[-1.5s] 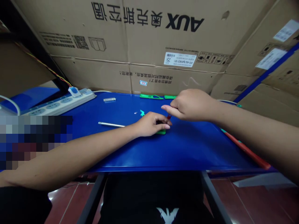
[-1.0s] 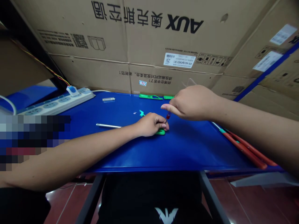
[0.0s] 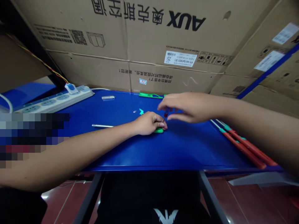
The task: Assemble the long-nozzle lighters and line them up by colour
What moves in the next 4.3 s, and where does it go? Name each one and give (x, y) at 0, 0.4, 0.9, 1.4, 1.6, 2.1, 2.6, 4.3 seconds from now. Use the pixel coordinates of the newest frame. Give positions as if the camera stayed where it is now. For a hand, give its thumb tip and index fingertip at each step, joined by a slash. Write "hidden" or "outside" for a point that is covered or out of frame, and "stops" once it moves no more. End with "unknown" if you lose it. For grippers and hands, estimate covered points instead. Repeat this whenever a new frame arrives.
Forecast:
assembled green long-nozzle lighter: (137, 129) (136, 128) (136, 129) (135, 129) (135, 130) (137, 129) (141, 128) (226, 138)
small red-handled screwdriver: (166, 114) (164, 115) (161, 116) (163, 115) (163, 116) (173, 104) (173, 114) (171, 115)
left hand: (164, 125)/(166, 130) (165, 126)/(164, 131) (162, 126)/(163, 130) (161, 126)/(163, 130) (162, 126)/(163, 130) (163, 116)/(165, 117) (146, 131)/(149, 120) (166, 156)/(176, 150)
right hand: (167, 116)/(162, 115) (160, 113)/(169, 112) (158, 111)/(169, 111) (162, 113)/(167, 110) (164, 112)/(167, 111) (172, 99)/(180, 103) (177, 116)/(180, 117) (223, 145)/(219, 136)

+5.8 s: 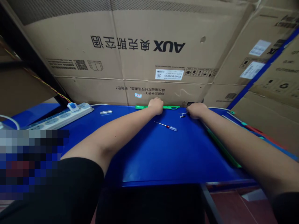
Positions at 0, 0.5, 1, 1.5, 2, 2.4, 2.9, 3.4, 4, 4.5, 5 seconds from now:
green lighter half shell: (142, 107) (150, 108) (144, 108) (149, 138) (144, 142) (145, 143) (145, 143) (145, 143) (150, 143) stops
metal nozzle with wired igniter: (187, 114) (186, 110) (173, 114) (167, 155) (156, 154) (158, 143) (158, 143) (158, 143) (162, 144) stops
left hand: (162, 110)/(161, 106) (148, 106)/(150, 101) (140, 111)/(138, 107) (144, 148)/(144, 135) (145, 149)/(148, 140) (145, 149)/(149, 141) (145, 149)/(150, 140) (146, 149)/(150, 141) (151, 144)/(155, 143) (151, 148)/(155, 148) (151, 150)/(155, 149)
right hand: (192, 114)/(189, 113) (191, 110)/(189, 109) (178, 115)/(174, 115) (169, 155)/(167, 151) (157, 150)/(151, 150) (155, 141)/(150, 141) (155, 140)/(150, 141) (157, 142)/(151, 143) (165, 146)/(163, 146) stops

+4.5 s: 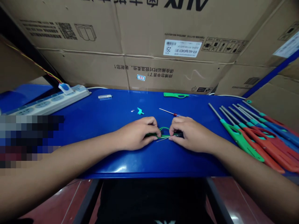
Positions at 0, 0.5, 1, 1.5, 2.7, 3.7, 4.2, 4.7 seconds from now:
green lighter half shell: (158, 133) (158, 132) (157, 133) (160, 132) (163, 132) (152, 131) stops
metal nozzle with wired igniter: (171, 136) (171, 135) (171, 135) (175, 134) (177, 133) (179, 129) stops
clear plastic fuel tank: (105, 97) (105, 97) (105, 97) (105, 97) (105, 97) (103, 96) (117, 113) (125, 123)
left hand: (156, 138)/(161, 138) (156, 140)/(160, 138) (157, 140)/(161, 136) (159, 135)/(160, 137) (161, 135)/(162, 137) (107, 96)/(107, 92) (120, 114)/(122, 113) (125, 122)/(128, 118)
right hand: (169, 137)/(170, 137) (170, 136)/(170, 138) (170, 134)/(169, 136) (179, 134)/(175, 134) (177, 135)/(176, 133) (172, 102)/(171, 104) (180, 104)/(178, 105) (180, 105)/(178, 100)

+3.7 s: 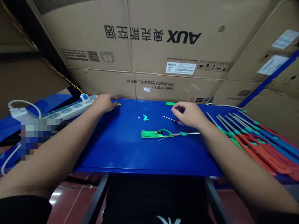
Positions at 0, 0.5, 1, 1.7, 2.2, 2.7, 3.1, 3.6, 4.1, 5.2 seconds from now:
clear plastic fuel tank: (116, 105) (129, 118) (136, 126) (133, 123) stops
small teal plastic trigger: (146, 118) (146, 118) (146, 118) (146, 118) (148, 118) (158, 118) (160, 121) (165, 132) (164, 132) (164, 135)
left hand: (118, 104)/(117, 101) (128, 119)/(130, 118) (133, 126)/(135, 123) (137, 115)/(136, 115) (145, 118)/(147, 118) (162, 121)/(160, 112) (161, 122)/(161, 119) (157, 130)/(157, 131) (156, 130)/(156, 132) (157, 136)/(158, 133)
right hand: (173, 110)/(173, 111) (180, 112)/(178, 112) (181, 112)/(179, 108) (172, 116)/(169, 114) (167, 119)/(163, 116) (158, 126)/(154, 115) (162, 124)/(158, 126) (169, 133)/(168, 134) (169, 133)/(167, 135) (169, 137)/(167, 139)

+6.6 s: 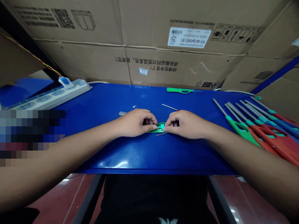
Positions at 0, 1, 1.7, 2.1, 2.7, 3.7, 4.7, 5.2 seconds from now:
left hand: (156, 127)/(157, 126) (158, 124)/(158, 126) (158, 123)/(160, 123) (156, 125)/(158, 124) (154, 124)/(158, 124) (154, 122)/(165, 121) stops
right hand: (164, 130)/(166, 131) (169, 130)/(169, 133) (170, 130)/(172, 133) (168, 130)/(173, 134) (167, 130)/(170, 134) (165, 129)/(166, 132) (163, 126)/(163, 128) (162, 126)/(163, 127)

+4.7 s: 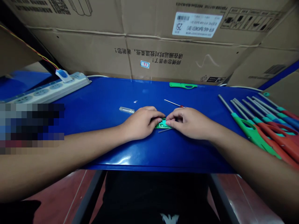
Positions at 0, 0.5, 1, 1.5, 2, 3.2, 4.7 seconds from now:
right hand: (166, 123)/(166, 125) (164, 122)/(166, 124) (163, 122)/(167, 127) (171, 126)/(171, 130) (170, 126)/(168, 130) (170, 124)/(169, 127) (172, 124)/(171, 127)

